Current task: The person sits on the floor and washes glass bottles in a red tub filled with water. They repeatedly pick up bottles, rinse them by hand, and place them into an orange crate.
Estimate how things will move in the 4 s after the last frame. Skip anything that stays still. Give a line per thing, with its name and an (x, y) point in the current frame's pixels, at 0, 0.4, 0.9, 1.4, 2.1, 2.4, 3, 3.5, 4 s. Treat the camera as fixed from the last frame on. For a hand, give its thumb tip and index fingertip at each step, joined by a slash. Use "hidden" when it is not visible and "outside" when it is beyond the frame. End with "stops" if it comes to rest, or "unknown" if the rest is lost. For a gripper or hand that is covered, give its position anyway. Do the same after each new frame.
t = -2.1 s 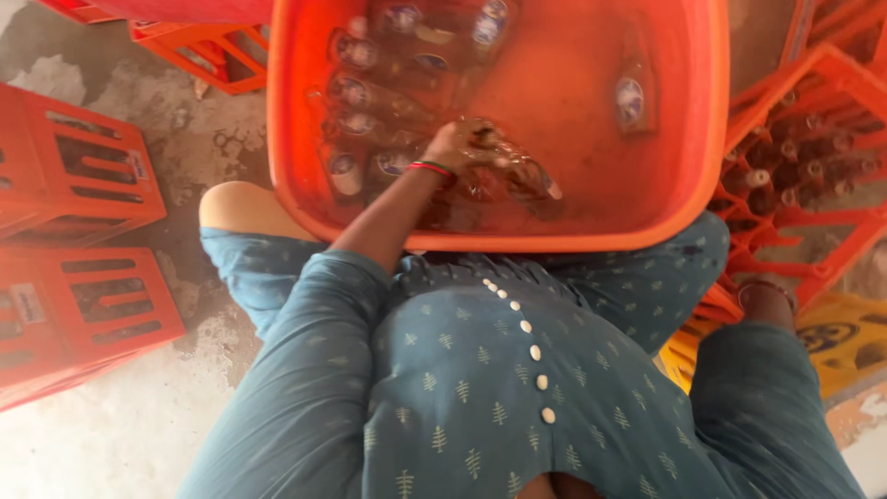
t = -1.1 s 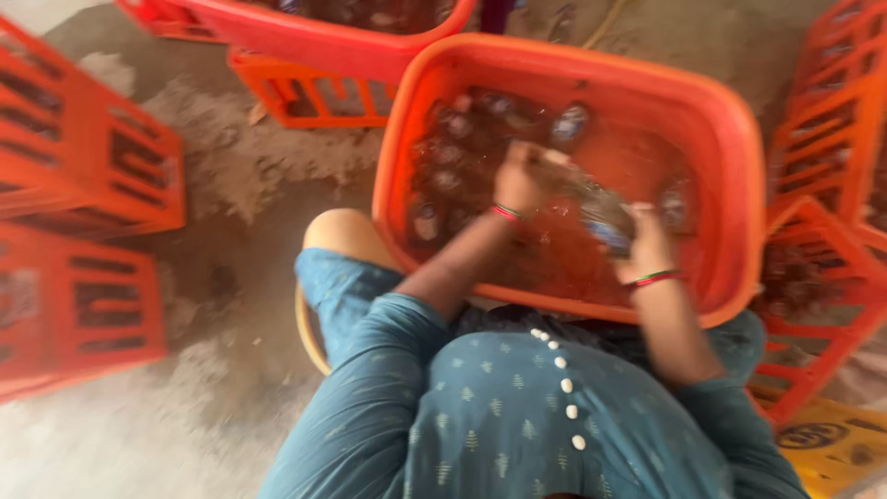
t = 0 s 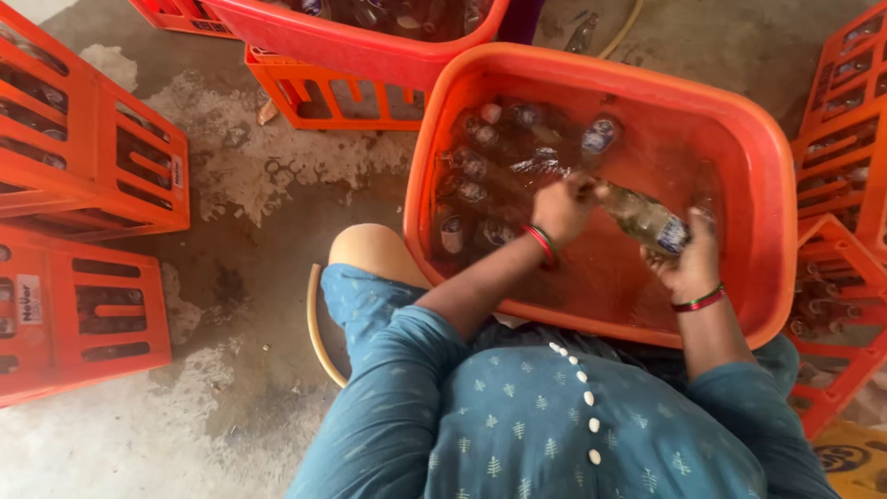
clear glass bottle with blue and white label: (642, 219) (619, 213) (628, 219) (643, 214) (646, 208) (650, 202) (645, 203) (662, 204) (669, 204)
left hand: (582, 182)/(586, 173) (574, 174)/(574, 156) (575, 166)/(575, 168) (585, 175)/(595, 174) (575, 147)/(574, 151) (583, 143)/(589, 158) (597, 155)/(608, 148) (583, 162)/(601, 172) (587, 164)/(602, 179)
right hand: (692, 216)/(667, 221) (681, 208)/(650, 216) (693, 213)/(664, 213) (710, 218)/(681, 217) (707, 214)/(691, 211) (711, 224)/(693, 211) (668, 249)/(688, 208) (692, 240)/(721, 199) (699, 238)/(726, 197)

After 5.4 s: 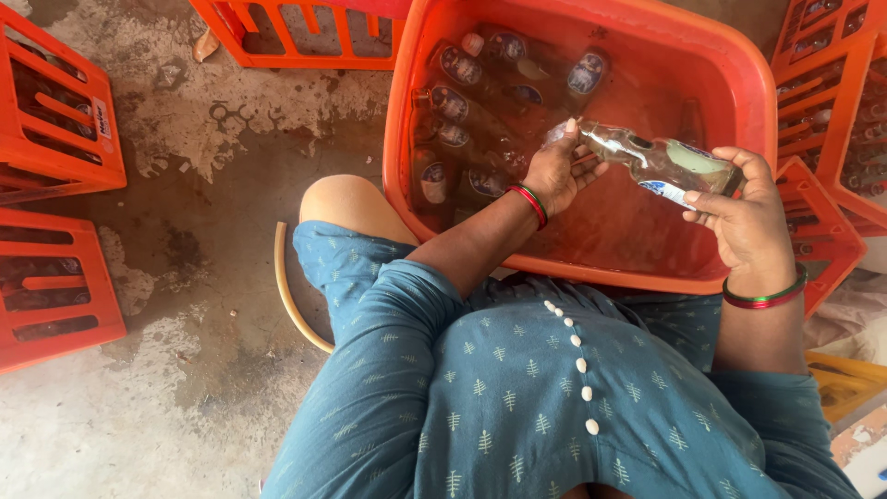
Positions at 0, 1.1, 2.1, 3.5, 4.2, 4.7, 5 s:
clear glass bottle with blue and white label: (663, 164) (665, 164) (598, 192) (580, 208) (620, 192) (652, 157) (658, 150)
left hand: (573, 120)/(588, 136) (571, 123)/(596, 138) (554, 179)/(552, 164) (542, 180)/(539, 178) (589, 143)/(587, 139) (567, 117)/(572, 129) (566, 109)/(568, 123)
right hand: (692, 195)/(720, 152) (695, 194)/(720, 150) (618, 229)/(615, 193) (596, 243)/(598, 222) (619, 226)/(629, 183) (681, 207)/(691, 144) (689, 197)/(705, 142)

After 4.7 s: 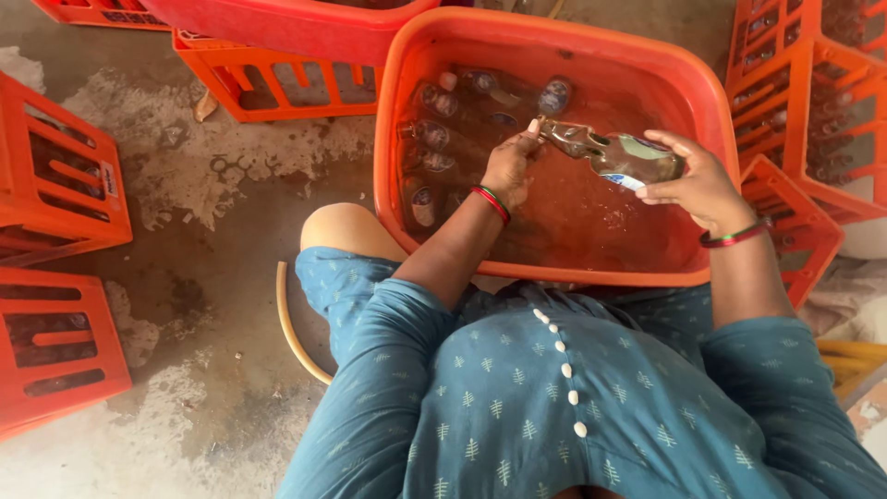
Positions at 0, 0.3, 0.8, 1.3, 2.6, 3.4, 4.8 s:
clear glass bottle with blue and white label: (614, 154) (617, 147) (625, 138) (634, 133) (574, 198) (575, 172) (636, 121)
left hand: (534, 128)/(540, 138) (532, 121)/(536, 134) (535, 120)/(539, 129) (540, 124)/(538, 133) (523, 182)/(525, 166) (547, 135)/(542, 125) (543, 110)/(551, 117)
right hand: (645, 193)/(645, 138) (649, 184)/(656, 134) (660, 171)/(669, 121) (668, 157)/(678, 104) (595, 235)/(584, 208) (581, 211)/(575, 189) (702, 126)/(713, 106)

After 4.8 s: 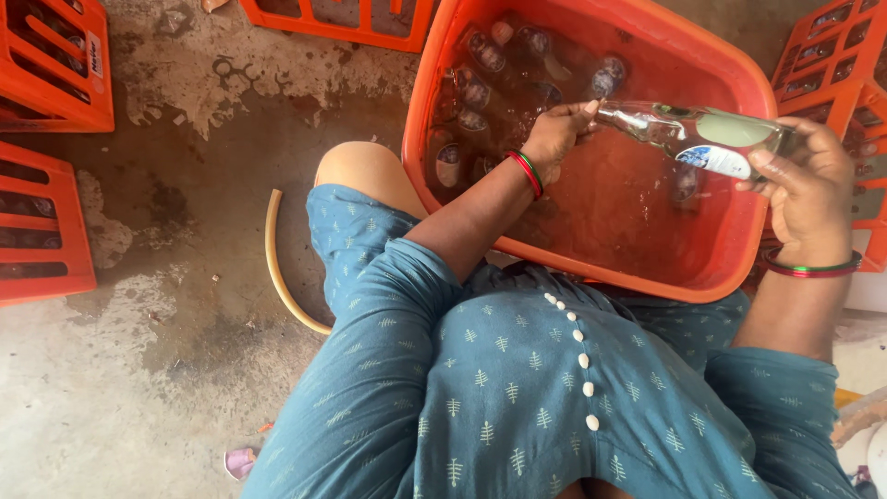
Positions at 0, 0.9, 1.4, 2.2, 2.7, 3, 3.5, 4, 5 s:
clear glass bottle with blue and white label: (693, 134) (729, 114) (725, 131) (637, 161) (717, 195) (801, 265) hidden hidden hidden
clear glass bottle with blue and white label: hidden hidden hidden (495, 180) (495, 180) (495, 180) (495, 180) (481, 176) (601, 199)
left hand: (597, 101)/(602, 111) (613, 102)/(610, 133) (621, 114)/(608, 151) (631, 191)/(635, 112) (654, 233)/(698, 143) (629, 214)/(660, 169) (516, 248)/(525, 218) (497, 215)/(496, 193) (582, 198)/(600, 152)
right hand: (763, 155)/(780, 136) (832, 103)/(843, 84) (855, 101)/(822, 121) (645, 179)/(602, 189) (754, 175)/(771, 173) (836, 286)/(844, 285) (646, 329)/(661, 342) (640, 321)/(653, 325) (577, 206)/(587, 177)

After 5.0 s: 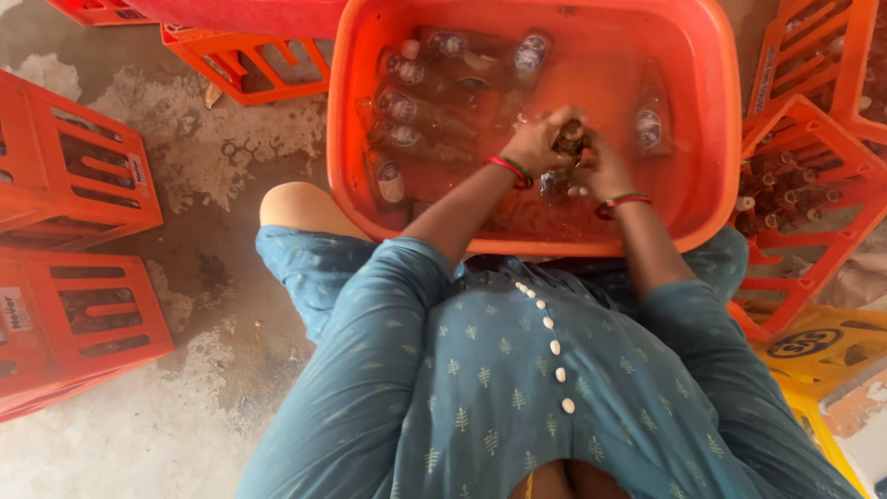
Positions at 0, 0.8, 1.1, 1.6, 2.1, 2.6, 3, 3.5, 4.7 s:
clear glass bottle with blue and white label: (561, 159) (567, 128) (573, 126) (571, 143) (573, 139) (584, 143) (566, 128) (563, 130) (597, 114)
left hand: (568, 160)/(572, 107) (533, 119)/(512, 88) (539, 106)/(526, 86) (536, 123)/(534, 123) (535, 105)/(530, 109) (531, 107)/(533, 101) (530, 102)/(529, 105) (528, 93)/(525, 94) (544, 103)/(539, 105)
right hand: (569, 169)/(573, 136) (631, 129)/(619, 116) (665, 129)/(648, 119) (675, 128)/(655, 137) (664, 126)/(655, 117) (665, 121)/(636, 136) (659, 119)/(619, 133) (656, 121)/(625, 127) (687, 101)/(704, 78)

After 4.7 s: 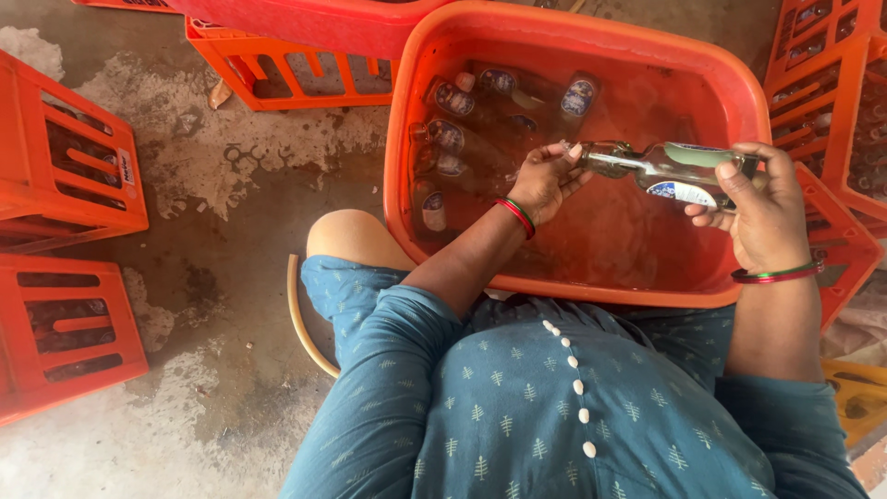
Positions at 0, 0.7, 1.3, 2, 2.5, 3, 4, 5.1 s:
clear glass bottle with blue and white label: (665, 171) (612, 199) (595, 208) (589, 199) (633, 183) (641, 158) (663, 145) (672, 131)
left hand: (575, 146)/(565, 147) (550, 182)/(554, 176) (533, 195)/(543, 184) (541, 168)/(533, 165) (575, 145)/(569, 138) (550, 125)/(541, 120) (558, 147)/(567, 144) (571, 145)/(579, 177)
right hand: (727, 166)/(739, 148) (654, 183)/(645, 186) (633, 201)/(621, 203) (636, 195)/(628, 196) (672, 167)/(649, 167) (699, 165)/(702, 153) (723, 127)/(738, 113) (746, 61)/(752, 92)

